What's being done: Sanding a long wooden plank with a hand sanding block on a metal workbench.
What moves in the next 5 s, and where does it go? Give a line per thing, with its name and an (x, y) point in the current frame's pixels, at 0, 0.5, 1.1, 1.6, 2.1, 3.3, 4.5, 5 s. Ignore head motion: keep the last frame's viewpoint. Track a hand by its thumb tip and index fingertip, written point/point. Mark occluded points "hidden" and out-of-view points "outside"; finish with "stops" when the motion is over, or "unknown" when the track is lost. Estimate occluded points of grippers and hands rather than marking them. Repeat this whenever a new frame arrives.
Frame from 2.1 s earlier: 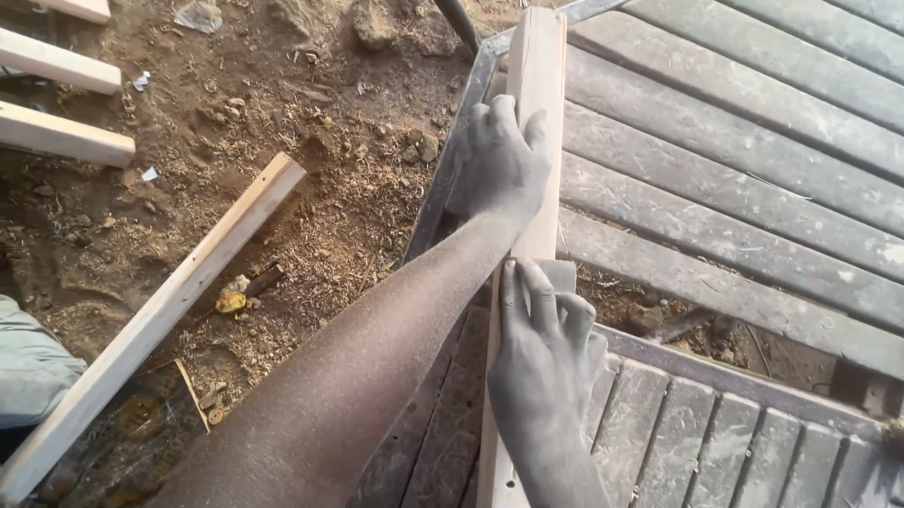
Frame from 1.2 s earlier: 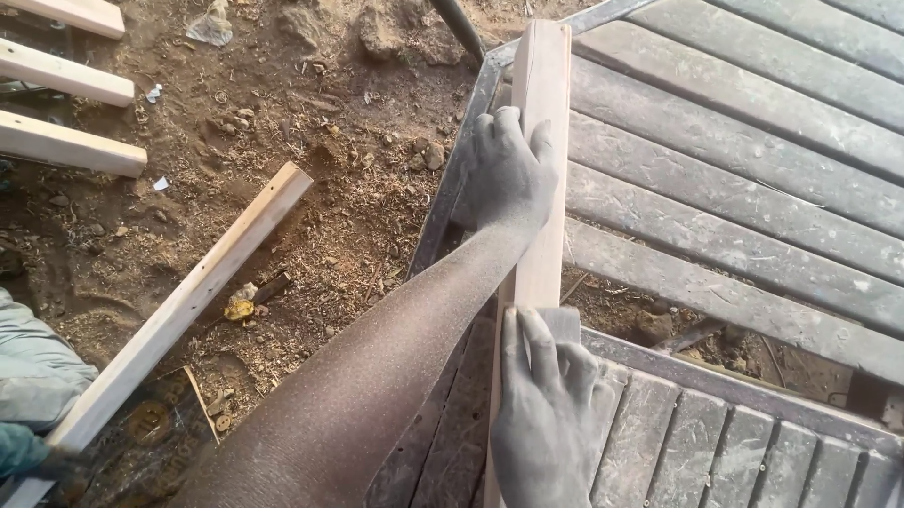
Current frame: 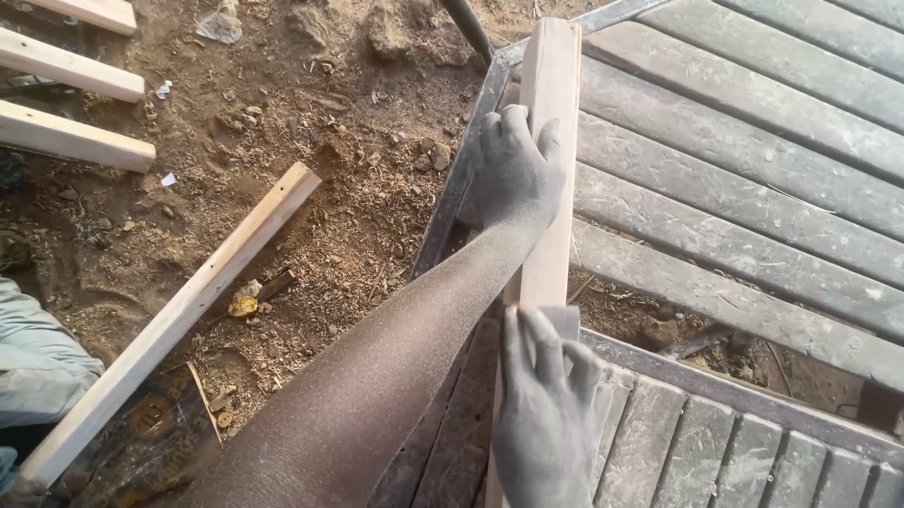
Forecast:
grey sanding block: (554, 333) (567, 273) (566, 192) (573, 124) hidden (566, 76) (577, 143) (584, 66)
left hand: (551, 123)/(531, 125) (509, 182)/(517, 137) (505, 139)/(511, 107) (516, 60)/(475, 63) (515, 75)/(487, 96) (509, 55)/(483, 85) (515, 52)/(481, 78) (516, 87)/(483, 91)
right hand: (526, 371)/(515, 309) (575, 338)/(527, 247) (509, 212)/(540, 159) (551, 146)/(554, 100) unknown

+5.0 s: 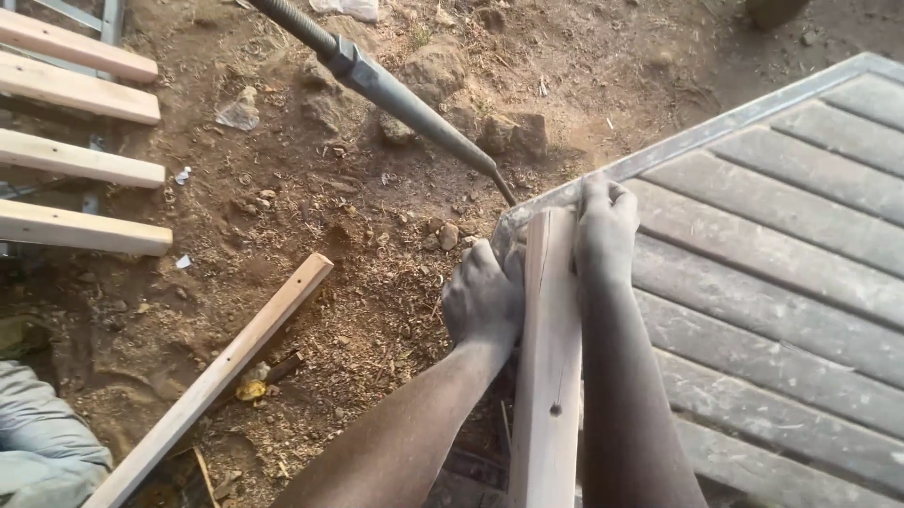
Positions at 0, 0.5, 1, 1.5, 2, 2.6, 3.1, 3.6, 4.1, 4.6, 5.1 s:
grey sanding block: (588, 233) (585, 356) (588, 423) (587, 431) (587, 432) (581, 406) (583, 335) (583, 389) (584, 422) (586, 360) (578, 369)
right hand: (584, 175)/(595, 184) (580, 308)/(588, 306) (580, 388)/(604, 375) (581, 399)/(606, 378) (594, 408)/(616, 376) (581, 369)/(596, 358) (577, 305)/(590, 317) (588, 348)/(588, 357) (576, 373)/(582, 392) (582, 327)/(594, 349) (581, 330)/(590, 343)

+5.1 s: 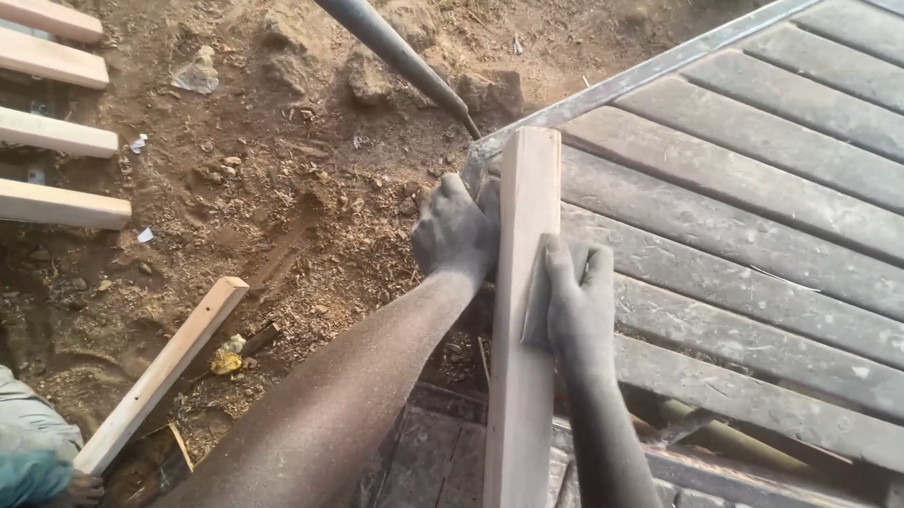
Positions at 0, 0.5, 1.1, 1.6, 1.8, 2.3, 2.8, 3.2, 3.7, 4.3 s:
grey sanding block: (552, 291) (552, 297) (556, 254) (560, 216) (547, 188) (549, 204) (555, 209) (552, 216) (541, 207) (541, 216)
right hand: (554, 248)/(564, 265) (553, 247)/(558, 261) (555, 209)/(564, 229) (559, 169)/(571, 190) (548, 148)/(568, 168) (550, 147)/(566, 177) (558, 153)/(570, 181) (552, 161)/(565, 188) (524, 155)/(564, 170) (530, 156)/(569, 171)

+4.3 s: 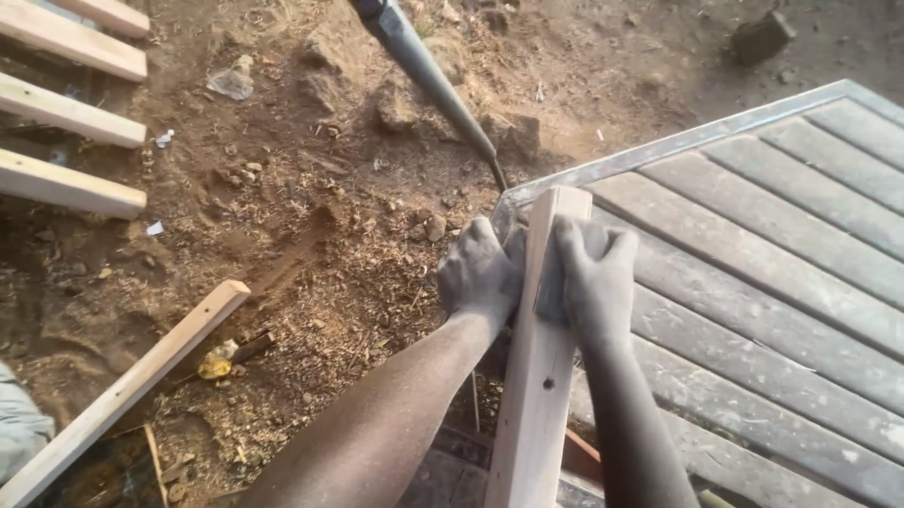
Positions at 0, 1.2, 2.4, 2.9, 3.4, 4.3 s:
grey sanding block: (565, 268) (556, 334) (541, 421) (542, 399) (537, 392) (539, 382)
right hand: (563, 212)/(595, 229) (549, 293)/(581, 309) (534, 365)/(571, 377) (536, 355)/(577, 365) (534, 346)/(579, 358) (539, 323)/(591, 333)

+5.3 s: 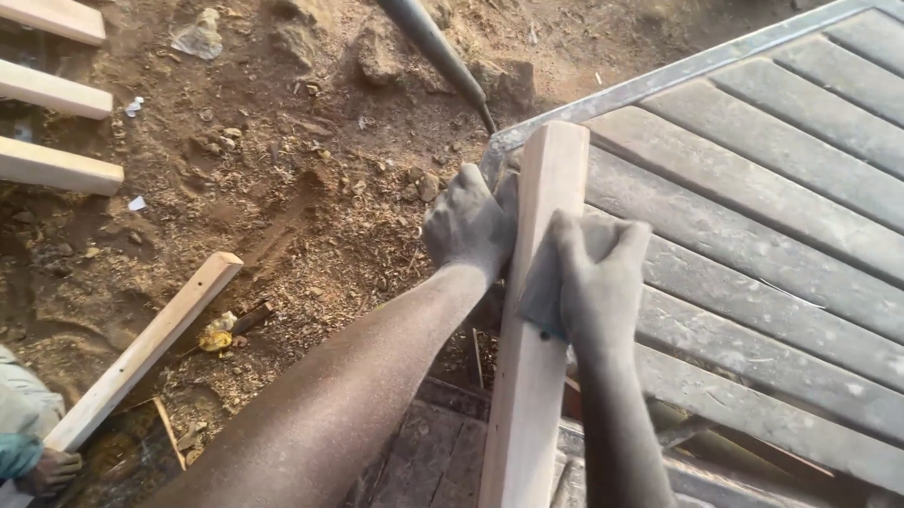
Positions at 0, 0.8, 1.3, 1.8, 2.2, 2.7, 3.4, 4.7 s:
grey sanding block: (555, 274) (549, 326) (552, 360) (552, 357) (550, 360) (551, 354) (559, 352) (567, 239)
right hand: (561, 222)/(604, 237) (559, 262)/(592, 282) (545, 312)/(576, 308) (549, 313)/(581, 273) (547, 316)/(562, 285) (545, 313)/(576, 276) (549, 315)/(583, 297) (545, 198)/(599, 180)

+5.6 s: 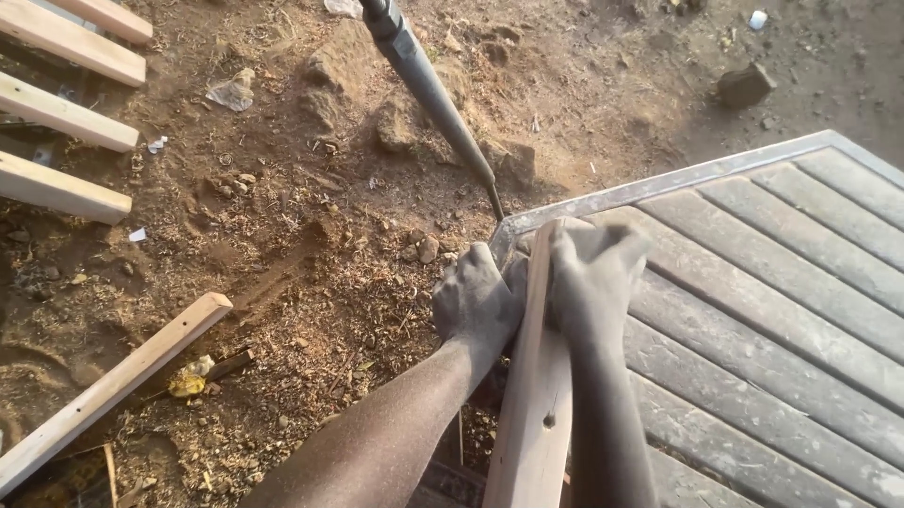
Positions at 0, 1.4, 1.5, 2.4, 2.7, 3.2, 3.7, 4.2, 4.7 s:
grey sanding block: (575, 268) (585, 282) (584, 307) (588, 293) (590, 295) (582, 360) (579, 400) (562, 474) outside
left hand: (525, 270)/(488, 266) (529, 270)/(490, 267) (528, 269)/(489, 267) (528, 268)/(490, 265) (529, 268)/(490, 264) (535, 253)/(495, 272) stops
right hand: (559, 233)/(617, 229) (595, 240)/(611, 254) (594, 256)/(608, 270) (592, 250)/(606, 262) (592, 253)/(604, 267) (586, 321)/(593, 332) (580, 356)/(581, 375) (567, 418)/(567, 435) (545, 486)/(573, 479)

